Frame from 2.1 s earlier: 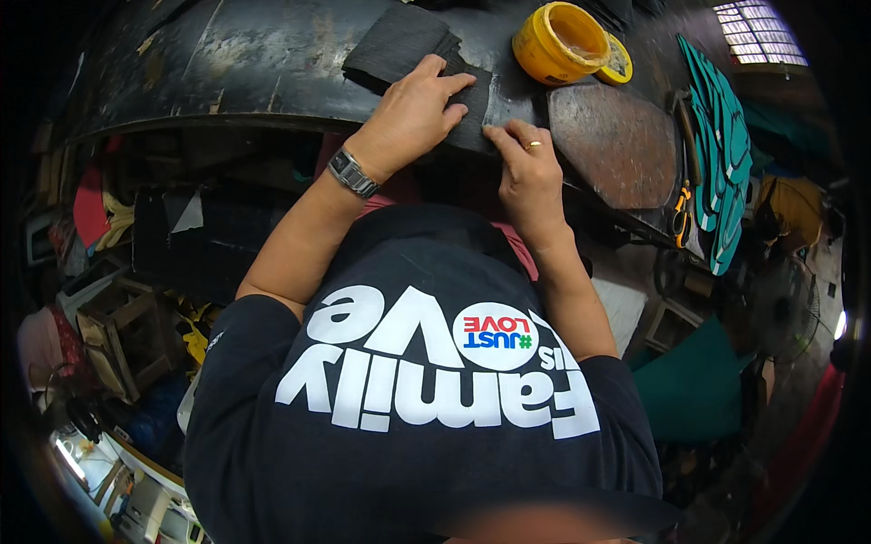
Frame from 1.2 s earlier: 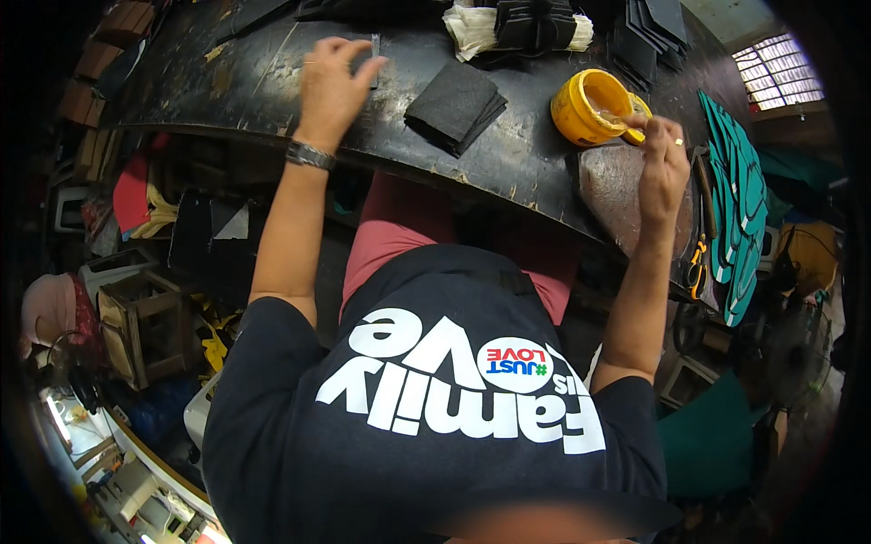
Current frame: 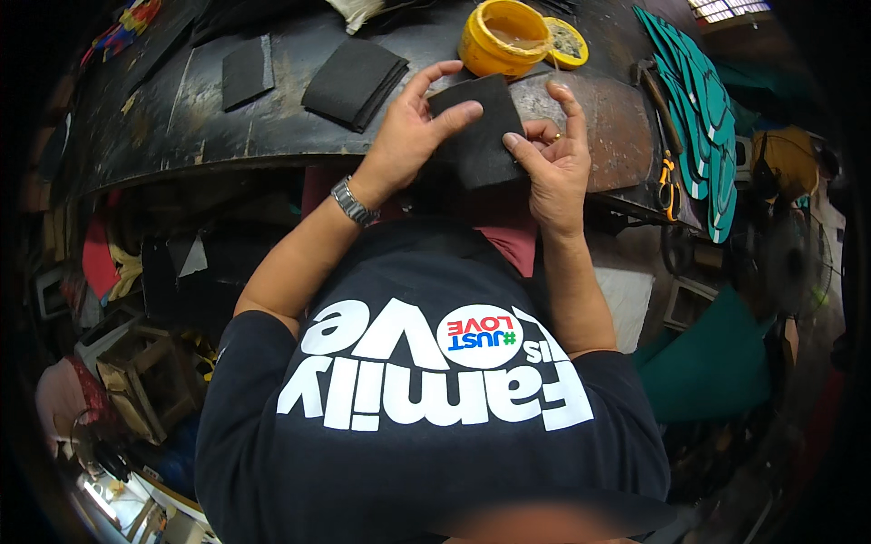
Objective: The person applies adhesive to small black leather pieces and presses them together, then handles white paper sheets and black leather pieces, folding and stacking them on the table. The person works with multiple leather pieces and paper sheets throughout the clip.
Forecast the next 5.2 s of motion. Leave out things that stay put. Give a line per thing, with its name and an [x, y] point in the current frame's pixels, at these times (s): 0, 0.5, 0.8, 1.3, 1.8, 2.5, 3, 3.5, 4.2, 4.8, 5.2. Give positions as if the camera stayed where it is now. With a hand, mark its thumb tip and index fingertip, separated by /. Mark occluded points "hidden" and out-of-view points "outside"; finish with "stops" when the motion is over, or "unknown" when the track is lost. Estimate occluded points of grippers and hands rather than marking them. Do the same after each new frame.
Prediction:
black leather piece: [480, 132] [523, 126] [523, 126] [520, 125] [518, 120] [421, 112] [413, 118] [411, 124] [216, 81] [215, 89] [215, 89]
left hand: [476, 121]/[464, 68] [523, 139]/[531, 113] [517, 139]/[522, 108] [517, 135]/[519, 102] [516, 130]/[516, 98] [426, 123]/[429, 89] [424, 130]/[426, 95] [426, 136]/[430, 100] [226, 70]/[231, 53] [349, 102]/[321, 74] [346, 92]/[331, 61]
right hand: [507, 138]/[549, 84] [576, 115]/[569, 97] [557, 106]/[544, 90] [552, 115]/[537, 99] [555, 168]/[537, 153] [504, 163]/[478, 138] [491, 153]/[470, 136] [471, 117]/[446, 94] [494, 129]/[486, 89] [503, 21]/[526, 26] [537, 29]/[564, 47]

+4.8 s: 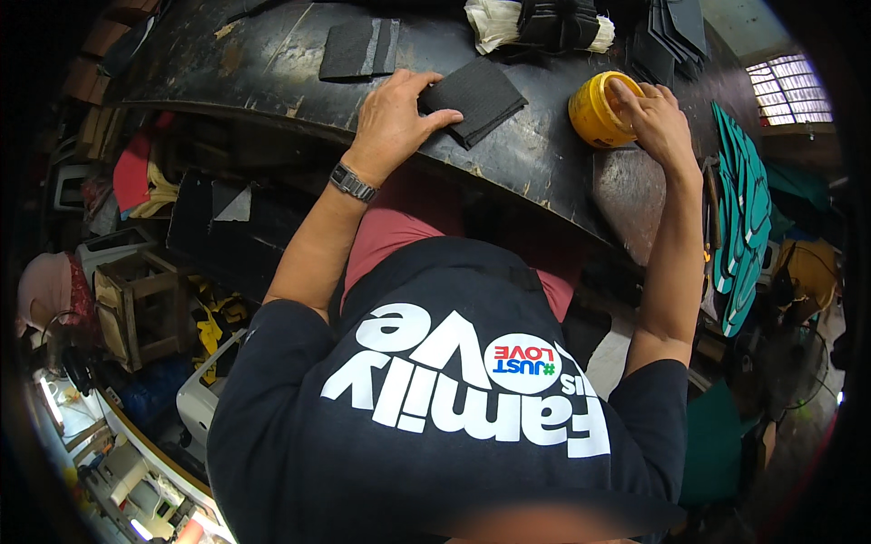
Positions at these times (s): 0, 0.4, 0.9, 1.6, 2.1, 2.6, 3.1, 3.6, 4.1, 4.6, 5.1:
black leather piece: [474, 99] [480, 92] [510, 154] [512, 155] [511, 155] [507, 152] [495, 114] [331, 52] [339, 47] [387, 42] [387, 42]
black leather piece: hidden hidden [463, 95] [463, 95] [463, 95] [463, 95] [463, 95] [463, 95] [463, 95] [463, 95] [482, 95]
left hand: [457, 116]/[438, 79] [463, 106]/[459, 72] [518, 132]/[517, 69] [517, 127]/[530, 108] [516, 130]/[528, 110] [516, 128]/[528, 112] [497, 82]/[514, 57] [341, 28]/[348, 8] [346, 69]/[342, 49] [394, 58]/[387, 37] [458, 114]/[451, 81]
right hand: [609, 91]/[623, 99] [638, 109]/[652, 130] [536, 167]/[565, 110] [556, 150]/[551, 126] [553, 146]/[543, 121] [544, 197]/[522, 170] [583, 202]/[576, 173] [555, 189]/[555, 152] [658, 120]/[645, 112] [651, 77]/[648, 86] [594, 182]/[600, 159]

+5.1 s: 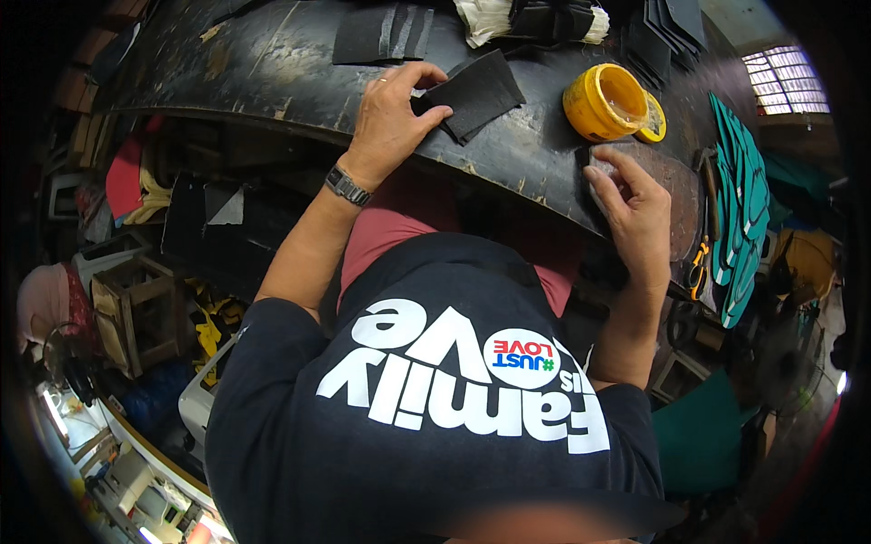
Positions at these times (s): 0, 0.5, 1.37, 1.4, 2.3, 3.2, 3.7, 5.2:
black leather piece: [474, 92] [504, 166] [516, 161] [516, 161] [514, 139] [356, 33] [350, 42] [350, 42]
black leather piece: hidden [454, 92] [454, 92] [454, 92] [454, 92] [454, 92] [469, 89] [516, 145]
left hand: [450, 110]/[442, 76] [501, 115]/[495, 58] [514, 136]/[523, 109] [514, 136]/[523, 110] [514, 115]/[530, 91] [387, 14]/outside [456, 99]/[454, 54] [505, 143]/[519, 112]
right hand: [591, 177]/[597, 153] [544, 142]/[579, 88] [554, 141]/[541, 112] [553, 142]/[541, 113] [578, 205]/[568, 177] [648, 108]/[640, 103] [643, 81]/[649, 94] [557, 139]/[549, 111]

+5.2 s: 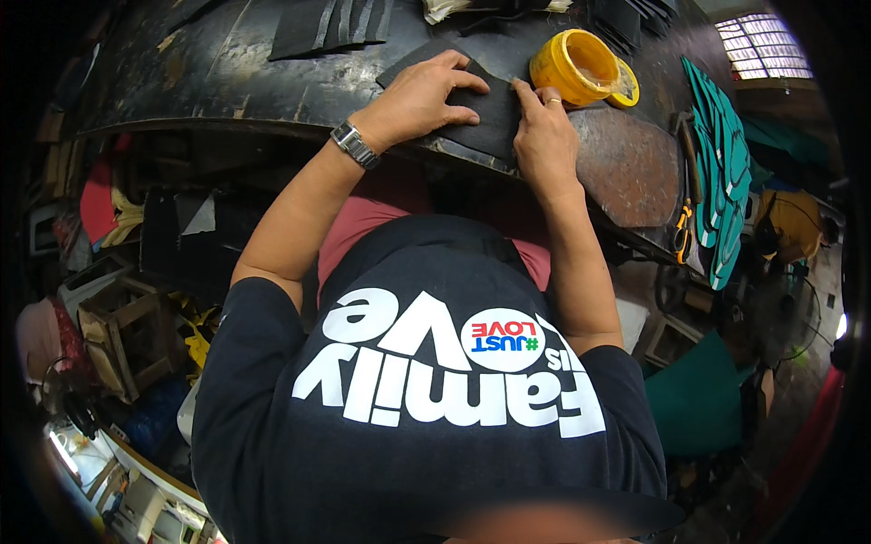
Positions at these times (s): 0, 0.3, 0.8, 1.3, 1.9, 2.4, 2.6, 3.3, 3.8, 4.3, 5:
black leather piece: [483, 118] [484, 117] [483, 118] [486, 122] [480, 113] [485, 117] [484, 117] [483, 98] [290, 24] stops
black leather piece: [400, 68] [400, 68] [400, 68] [400, 68] [400, 68] [400, 68] [400, 68] [400, 68] [400, 68] [400, 68] [463, 87]
left hand: [472, 118]/[485, 85] [472, 119]/[486, 83] [472, 121]/[491, 89] [475, 125]/[489, 86] [474, 124]/[490, 83] [474, 126]/[489, 85] [475, 127]/[489, 85] [472, 98]/[492, 59] [282, 17]/outside [400, 61]/[396, 36] [435, 99]/[456, 50]
right hand: [527, 109]/[516, 83] [528, 115]/[514, 85] [533, 126]/[515, 97] [531, 131]/[511, 100] [514, 181]/[492, 154] [539, 133]/[523, 98] [526, 122]/[519, 91] [556, 144]/[552, 114] [545, 139]/[563, 98] [606, 58]/[604, 58] [582, 115]/[592, 88]

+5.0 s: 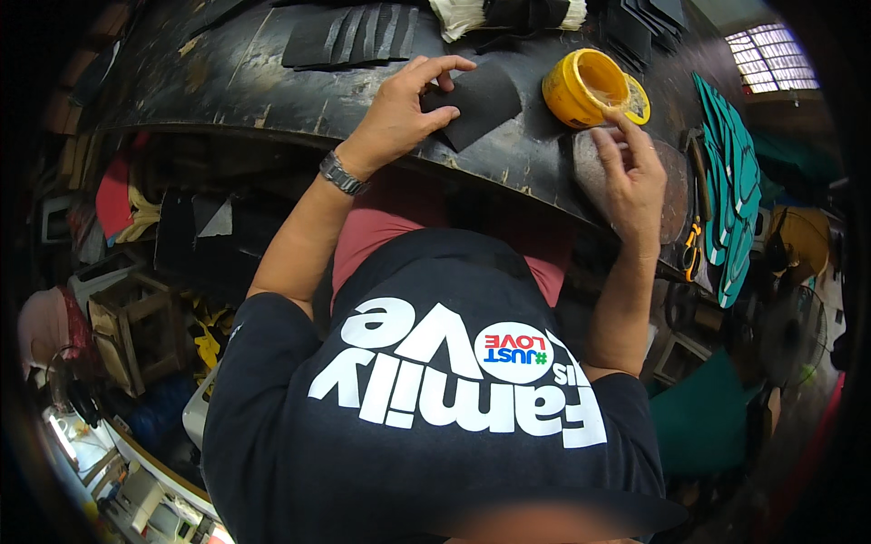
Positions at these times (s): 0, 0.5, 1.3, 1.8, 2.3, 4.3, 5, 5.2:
black leather piece: [478, 105] [494, 126] [487, 121] [488, 112] [450, 116] [289, 38] [307, 37] [308, 35]
left hand: [451, 116]/[471, 68] [459, 114]/[452, 61] [451, 108]/[446, 63] [447, 113]/[438, 57] [443, 89]/[466, 67] [281, 17]/outside [303, 34]/[310, 18] [317, 56]/[328, 43]
right hand: [592, 134]/[603, 107] [529, 127]/[560, 75] [520, 134]/[559, 88] [512, 133]/[555, 83] [518, 118]/[513, 89] [522, 158]/[529, 113] stops

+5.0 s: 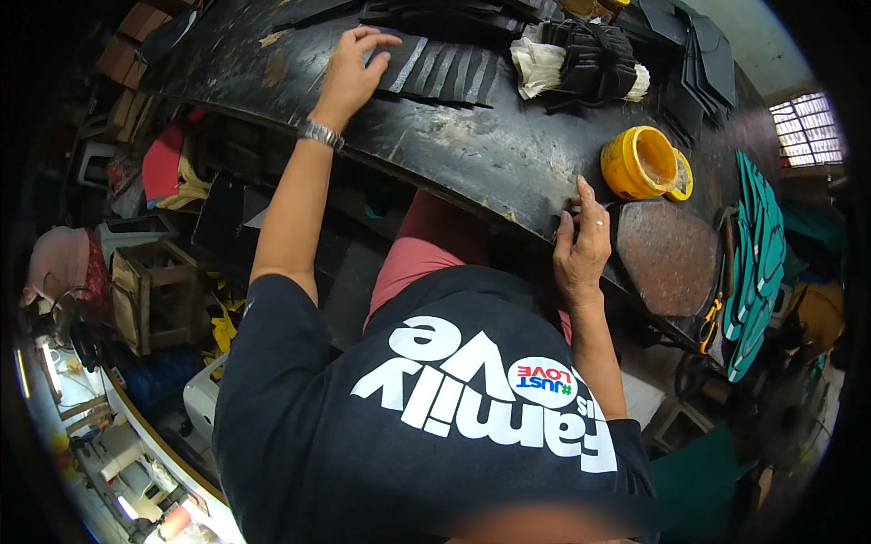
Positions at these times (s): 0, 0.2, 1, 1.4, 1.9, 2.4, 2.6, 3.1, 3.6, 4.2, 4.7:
yellow jar lid: [680, 177] [680, 177] [680, 177] [675, 159] [642, 145] [637, 151] [641, 140] [636, 145] [639, 140] [645, 146] [646, 146]
left hand: [386, 57]/[395, 43] [399, 84]/[411, 73] [548, 199]/[567, 143] [624, 200]/[627, 112] [626, 198]/[629, 120] [635, 196]/[632, 126] [652, 127]/[634, 117] [632, 114]/[633, 122] [630, 106]/[640, 109] [632, 114]/[635, 112] [629, 123]/[633, 115]
right hand: [567, 217]/[580, 180] [565, 218]/[580, 180] [665, 200]/[707, 176] [662, 158]/[695, 138] [616, 157]/[644, 106] [624, 142]/[637, 107] [642, 124]/[678, 97] [648, 117]/[653, 104] [658, 119]/[681, 103] [630, 171]/[657, 154] [625, 167]/[645, 134]

